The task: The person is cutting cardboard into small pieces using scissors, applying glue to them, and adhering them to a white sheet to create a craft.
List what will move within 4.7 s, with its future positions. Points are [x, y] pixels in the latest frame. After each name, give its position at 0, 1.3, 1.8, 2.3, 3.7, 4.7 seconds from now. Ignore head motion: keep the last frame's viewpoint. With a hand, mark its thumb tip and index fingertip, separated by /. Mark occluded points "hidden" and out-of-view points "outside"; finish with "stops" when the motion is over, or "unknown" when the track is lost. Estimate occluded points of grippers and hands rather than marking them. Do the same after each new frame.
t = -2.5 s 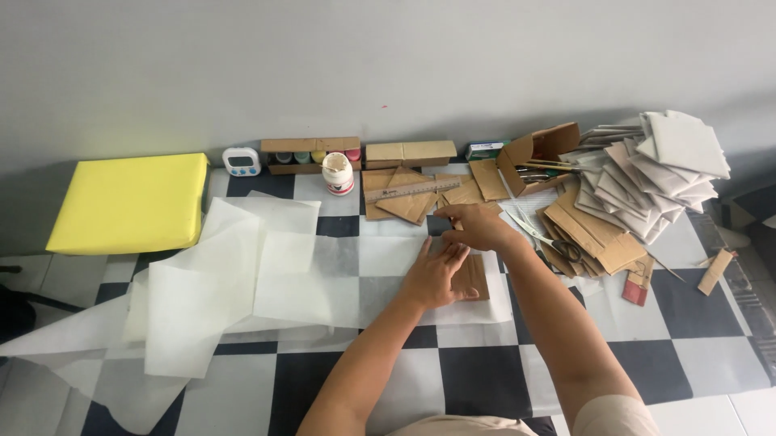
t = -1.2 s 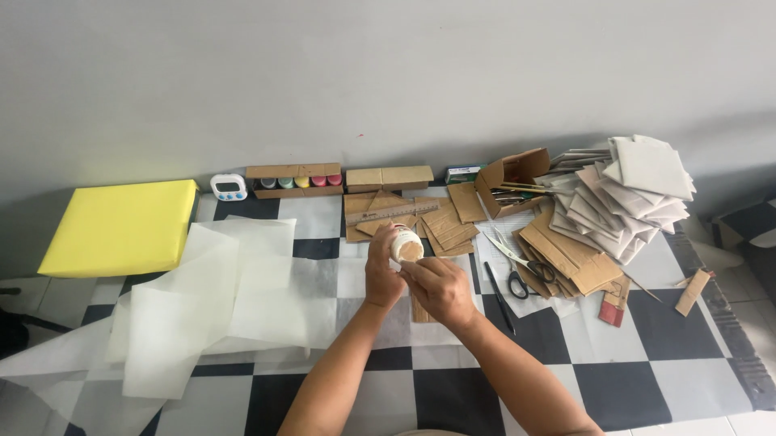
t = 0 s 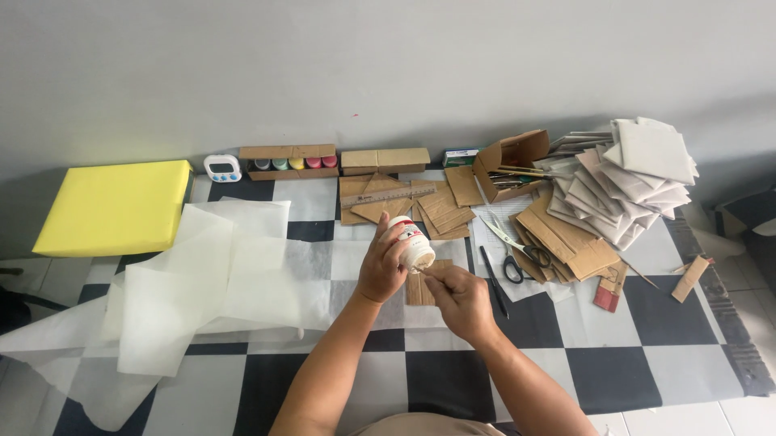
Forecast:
white glue jar with red label: [411, 243] [367, 216] [433, 239] [412, 217] [419, 213] [419, 213]
flat wooden glue stick: [423, 271] [494, 260] [490, 256] [496, 253] [512, 239] [505, 233]
thin black pen: [493, 282] [493, 282] [493, 282] [493, 282] [496, 262] [496, 258]
left hand: [410, 246]/[407, 242] [403, 248]/[378, 216] [437, 262]/[425, 213] [425, 233]/[390, 197] [451, 292]/[448, 269] [451, 291]/[447, 268]
right hand: [425, 276]/[422, 280] [519, 262]/[519, 259] [514, 259]/[512, 251] [519, 259]/[520, 250] [519, 259]/[519, 253] [498, 260]/[514, 237]

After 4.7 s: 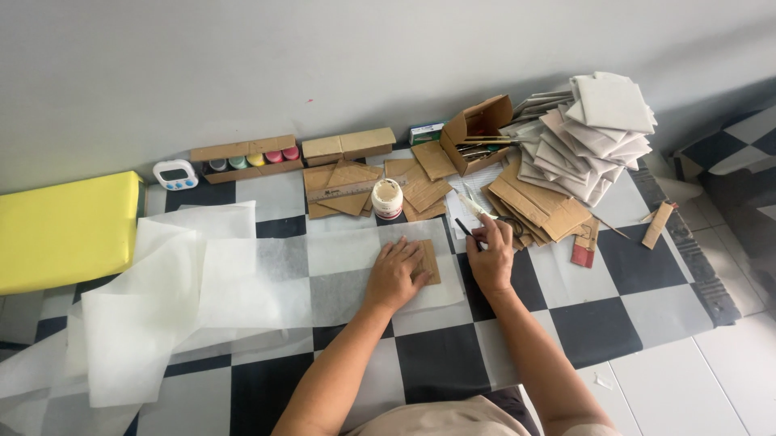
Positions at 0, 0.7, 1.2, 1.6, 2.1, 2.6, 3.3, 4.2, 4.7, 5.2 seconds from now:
flat wooden glue stick: [475, 210] [453, 242] [460, 238] [462, 239] [458, 235] [457, 244] stops
thin black pen: [469, 235] [454, 229] stops
right hand: [471, 238]/[484, 213] [472, 237]/[471, 232] [481, 237]/[481, 232] [483, 242]/[480, 235] [477, 242]/[476, 235] [475, 252]/[476, 246] [473, 263]/[471, 257] stops

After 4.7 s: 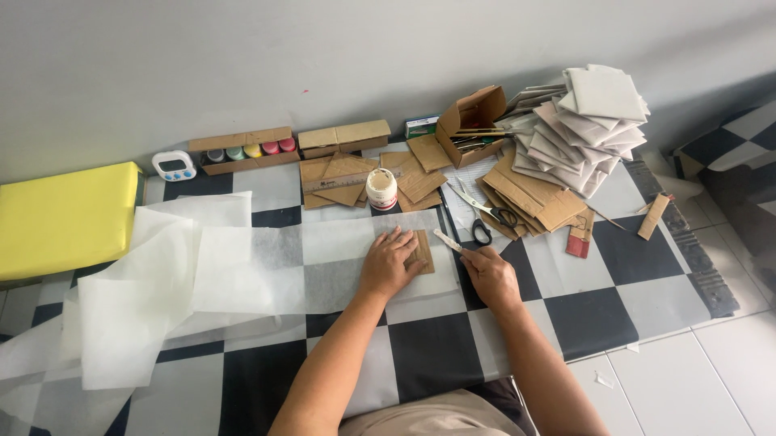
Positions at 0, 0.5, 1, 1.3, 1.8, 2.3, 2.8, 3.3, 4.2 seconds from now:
flat wooden glue stick: [449, 241] [449, 241] [449, 241] [452, 243] [456, 255] [462, 243] [457, 254] [477, 217] [547, 171]
thin black pen: [447, 220] [447, 220] [447, 220] [447, 220] [447, 220] [447, 220] [447, 220] [464, 210] [504, 210]
right hand: [462, 258]/[461, 251] [462, 257]/[461, 251] [462, 257]/[462, 252] [471, 255]/[469, 251] [478, 264]/[475, 259] [475, 258]/[475, 254] [476, 265]/[475, 260] [482, 232]/[483, 230] [551, 193]/[561, 188]

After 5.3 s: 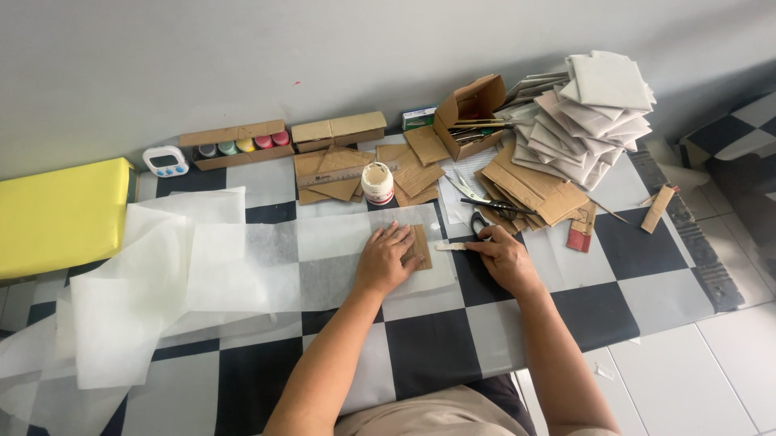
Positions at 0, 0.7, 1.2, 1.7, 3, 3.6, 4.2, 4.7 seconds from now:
white glue jar with red label: [377, 183] [377, 183] [377, 183] [377, 183] [392, 194] [396, 190] [395, 191] [384, 190]
flat wooden glue stick: [452, 246] [452, 248] [460, 238] [452, 185] [409, 197] [410, 211] [411, 206] [434, 210]
left hand: [421, 258]/[415, 234] [426, 258]/[415, 236] [421, 258]/[416, 235] [400, 230]/[389, 215] [408, 209]/[381, 181] [397, 200]/[384, 183] [391, 200]/[384, 182] [398, 205]/[370, 178]
right hand: [482, 251]/[467, 246] [472, 256]/[466, 248] [481, 245]/[475, 237] [468, 199]/[473, 193] [431, 199]/[436, 192] [411, 219]/[407, 215] [417, 215]/[412, 210] [469, 203]/[468, 196]

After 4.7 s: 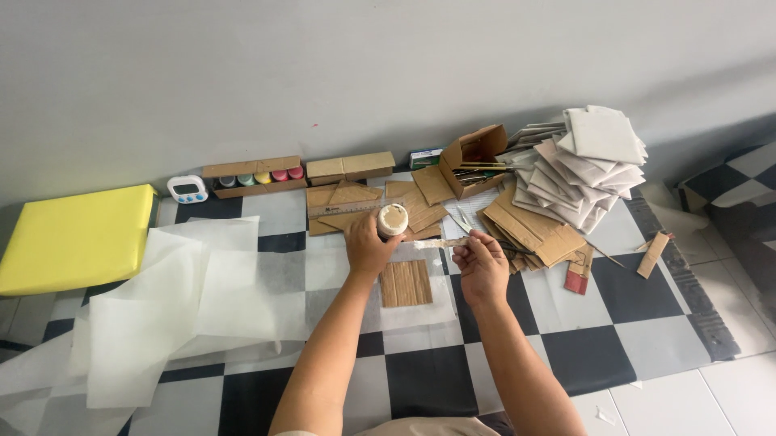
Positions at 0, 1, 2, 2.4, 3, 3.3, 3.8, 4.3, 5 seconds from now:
flat wooden glue stick: [439, 243] [466, 275] [470, 283] [466, 286] [469, 286] [474, 282] [479, 281] [475, 284] [475, 277]
left hand: [404, 236]/[378, 209] [432, 290]/[424, 268] stops
right hand: [473, 239]/[473, 232] [494, 278]/[495, 274] [493, 282]/[490, 273] [491, 289]/[488, 281] [493, 287]/[492, 280] [499, 283]/[499, 277] stops

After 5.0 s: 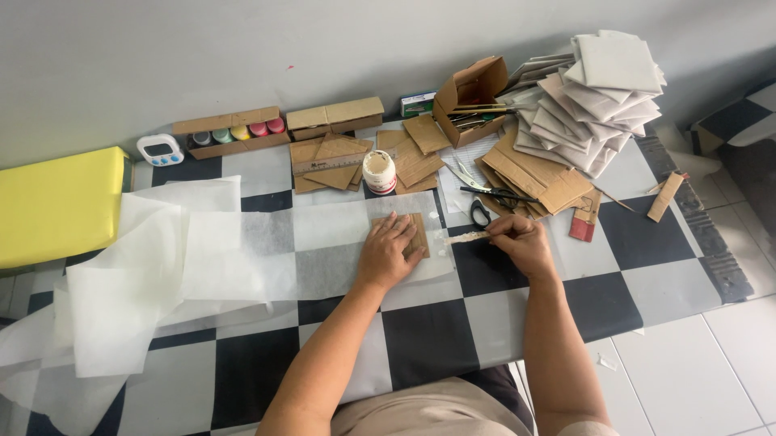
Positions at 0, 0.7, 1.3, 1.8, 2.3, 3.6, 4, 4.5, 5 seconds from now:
flat wooden glue stick: [468, 236] [464, 228] [467, 239] [468, 243] [467, 244] [436, 173] [376, 152] [388, 178] [397, 178]
right hand: [491, 239]/[491, 233] [488, 233]/[488, 227] [491, 238]/[491, 232] [495, 243]/[494, 235] [492, 243]/[492, 236] [460, 185]/[461, 178] [391, 161]/[383, 151] [417, 172]/[417, 162] [414, 183]/[412, 181]

